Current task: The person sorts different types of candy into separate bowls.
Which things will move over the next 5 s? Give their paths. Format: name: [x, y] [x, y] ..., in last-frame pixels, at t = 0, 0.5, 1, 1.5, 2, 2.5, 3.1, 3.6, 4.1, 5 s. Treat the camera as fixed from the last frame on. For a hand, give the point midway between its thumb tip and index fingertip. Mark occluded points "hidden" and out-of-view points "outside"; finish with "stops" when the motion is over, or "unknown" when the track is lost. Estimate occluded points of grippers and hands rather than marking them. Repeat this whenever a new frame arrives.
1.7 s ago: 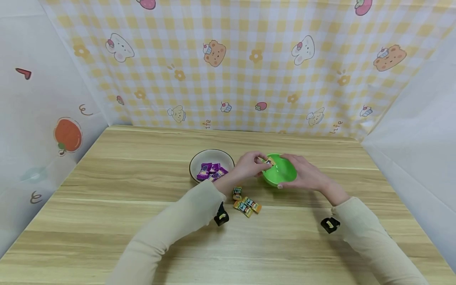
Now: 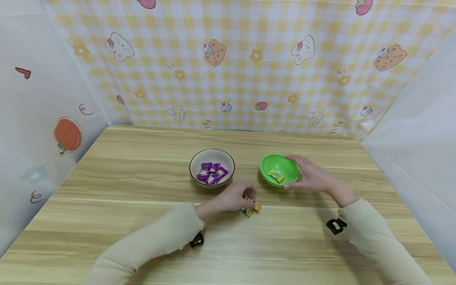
orange-yellow wrapped candy: [254, 206] [254, 204] [253, 206] [254, 205] [258, 194] [264, 176] [272, 162] [273, 178] stops
left hand: [254, 202] [253, 205] [252, 209] [256, 209] [260, 198] [268, 178] [276, 163] [278, 161] [269, 166] [247, 205]

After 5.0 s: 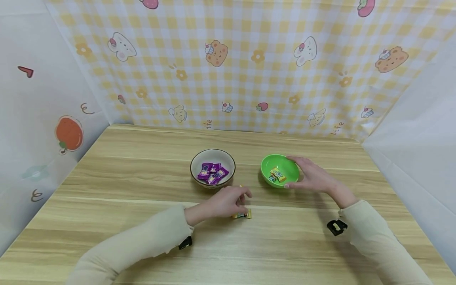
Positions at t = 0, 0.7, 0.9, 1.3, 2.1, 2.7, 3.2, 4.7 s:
yellow wrapped candy: [242, 215] [242, 213] [242, 212] [243, 213] [250, 201] [261, 184] [274, 170] [280, 173]
left hand: [248, 206] [241, 215] [240, 216] [242, 218] [251, 206] [261, 188] [274, 174] [254, 195]

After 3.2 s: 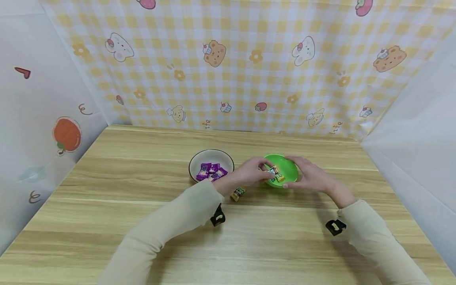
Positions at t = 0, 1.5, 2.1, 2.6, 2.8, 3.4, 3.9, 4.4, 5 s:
yellow wrapped candy: [237, 193] [237, 193] [243, 199] [243, 200] [243, 200] [246, 203] [254, 198] [264, 190] [275, 172]
left hand: [273, 174] [253, 195] [247, 200] [241, 201] [241, 202] [244, 206] [253, 202] [262, 193] [273, 174]

